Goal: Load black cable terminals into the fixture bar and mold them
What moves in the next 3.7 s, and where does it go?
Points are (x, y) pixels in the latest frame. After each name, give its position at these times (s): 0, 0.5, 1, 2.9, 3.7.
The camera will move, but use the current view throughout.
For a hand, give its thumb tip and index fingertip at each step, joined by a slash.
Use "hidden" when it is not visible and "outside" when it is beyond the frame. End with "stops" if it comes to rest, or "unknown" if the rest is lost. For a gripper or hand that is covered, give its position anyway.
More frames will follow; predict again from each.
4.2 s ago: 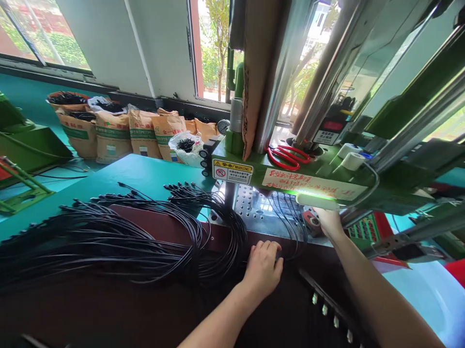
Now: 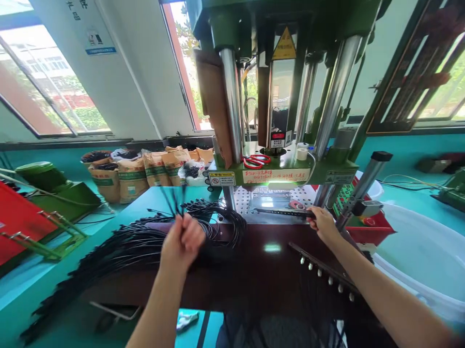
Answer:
small bunch of black cables: (180, 215) (210, 219) hidden hidden hidden
metal fixture bar: (283, 213) (303, 234) stops
metal fixture bar: (323, 268) (323, 268) (321, 265) (275, 196) hidden
small bunch of black cables: (318, 302) (318, 302) (318, 305) (280, 219) (280, 218)
left hand: (184, 215)/(188, 229) (204, 197)/(203, 208) outside/(280, 337) (264, 202)/(258, 197) (260, 198)/(261, 198)
right hand: (310, 205)/(307, 209) (329, 244)/(326, 240) (367, 294)/(347, 285) (286, 200)/(287, 202) (284, 195)/(281, 195)

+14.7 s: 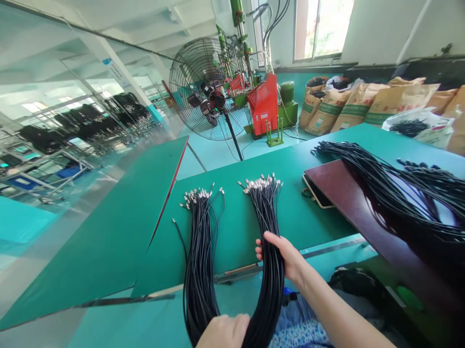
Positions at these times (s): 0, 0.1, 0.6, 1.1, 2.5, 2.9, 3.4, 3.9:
large bundle of black cables with metal terminals: (243, 333) (247, 331) (292, 256) (310, 261) (308, 262) (344, 277) (335, 277) (334, 279)
left hand: (249, 347)/(246, 332) outside/(252, 329) (284, 205)/(309, 196) (345, 247)/(336, 245) (327, 234)/(320, 235) (369, 265)/(362, 241) (363, 218)/(348, 208) (344, 178)/(338, 184)
right hand: (264, 236)/(261, 243) (263, 243)/(264, 243) (281, 278)/(280, 264) (319, 283)/(301, 259) (432, 270)/(409, 268) (357, 243)/(354, 213) (343, 233)/(347, 232) (351, 230)/(356, 225)

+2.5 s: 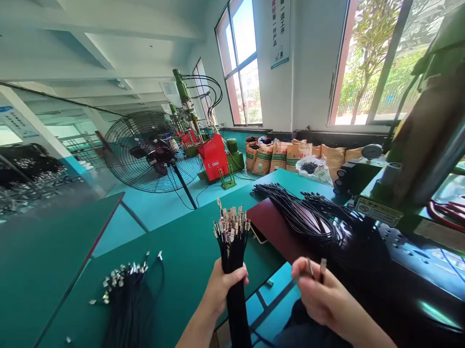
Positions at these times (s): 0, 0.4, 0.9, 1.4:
large bundle of black cables with metal terminals: (237, 304) (265, 306) (259, 309) (258, 312)
left hand: (249, 268)/(247, 271) (283, 284)/(278, 264) (265, 245)/(261, 239) (245, 219)/(247, 223)
right hand: (293, 271)/(291, 274) (261, 268)/(263, 242) (261, 262)/(265, 260) (263, 257)/(269, 252)

